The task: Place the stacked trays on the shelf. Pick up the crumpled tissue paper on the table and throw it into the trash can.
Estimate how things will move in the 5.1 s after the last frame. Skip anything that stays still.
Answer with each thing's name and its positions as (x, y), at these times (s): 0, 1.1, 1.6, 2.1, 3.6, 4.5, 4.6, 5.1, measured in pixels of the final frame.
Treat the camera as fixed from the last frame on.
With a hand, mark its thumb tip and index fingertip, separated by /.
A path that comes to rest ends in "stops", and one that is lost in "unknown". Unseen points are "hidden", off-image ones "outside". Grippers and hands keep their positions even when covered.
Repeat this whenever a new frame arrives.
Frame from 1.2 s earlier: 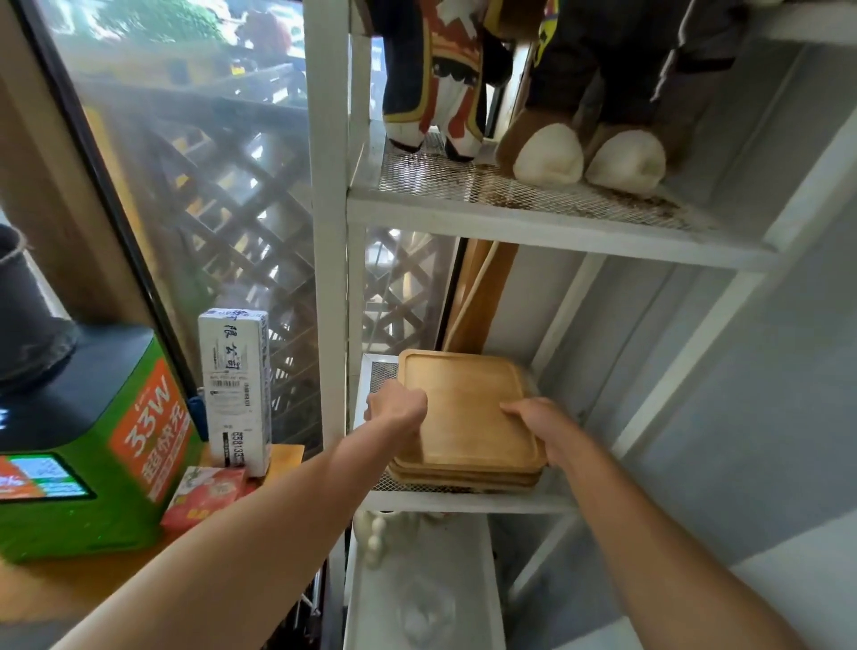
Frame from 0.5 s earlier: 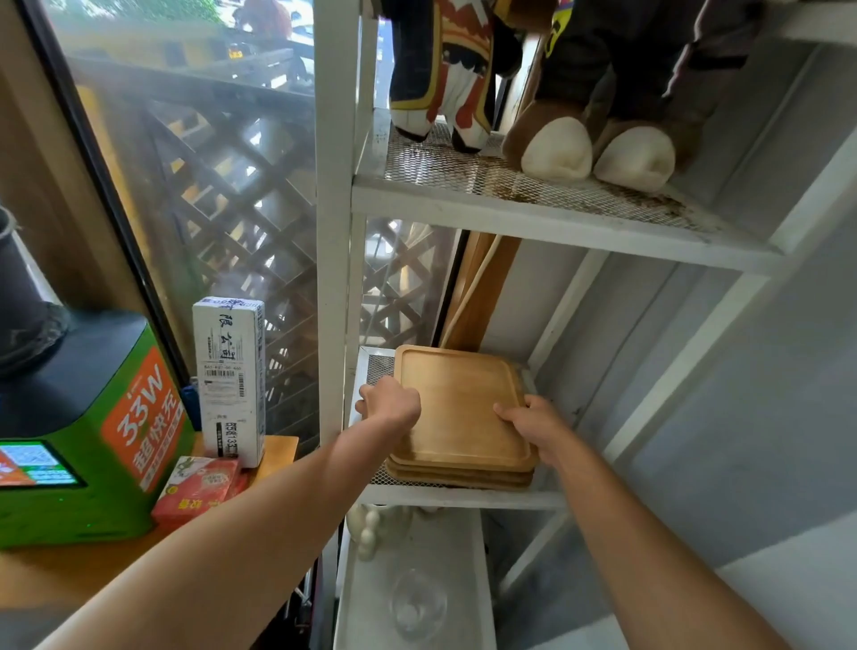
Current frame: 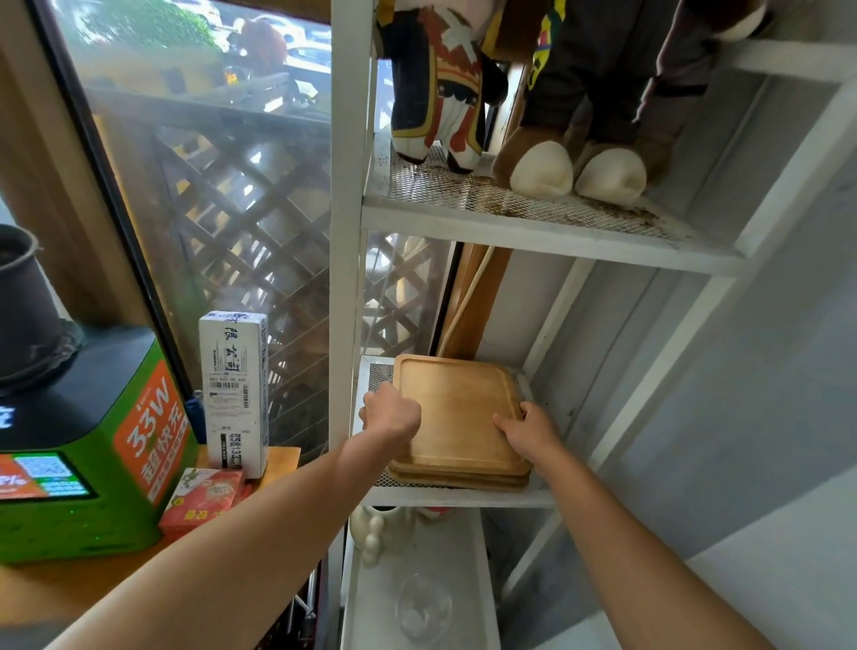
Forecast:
stack of wooden trays: (458, 418) (423, 422) stops
left hand: (398, 404)/(392, 396) outside outside outside outside outside outside outside
right hand: (492, 411)/(513, 406) outside outside outside outside outside outside outside

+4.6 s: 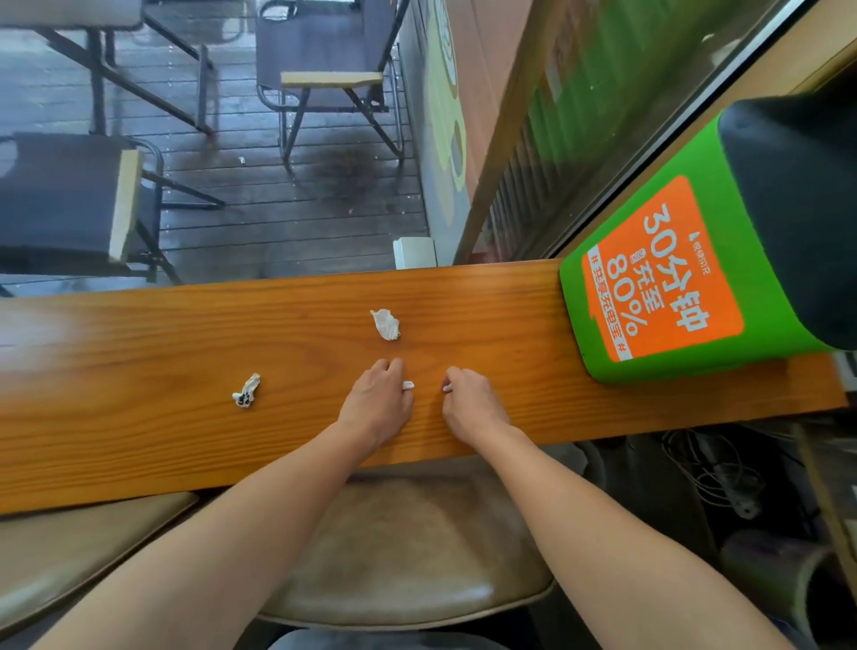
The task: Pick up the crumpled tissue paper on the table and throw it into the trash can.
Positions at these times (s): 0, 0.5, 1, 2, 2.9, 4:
crumpled white tissue: (386, 323) (386, 323) (382, 324) (424, 368) outside hidden
left hand: (406, 382)/(402, 384) (297, 400)/(306, 401) (270, 381)/(247, 369) (296, 401)/(302, 400) outside (598, 481)/(611, 464)
right hand: (451, 390)/(445, 394) (396, 358)/(401, 356) (371, 341)/(377, 305) (422, 376)/(420, 376) outside (617, 501)/(621, 489)

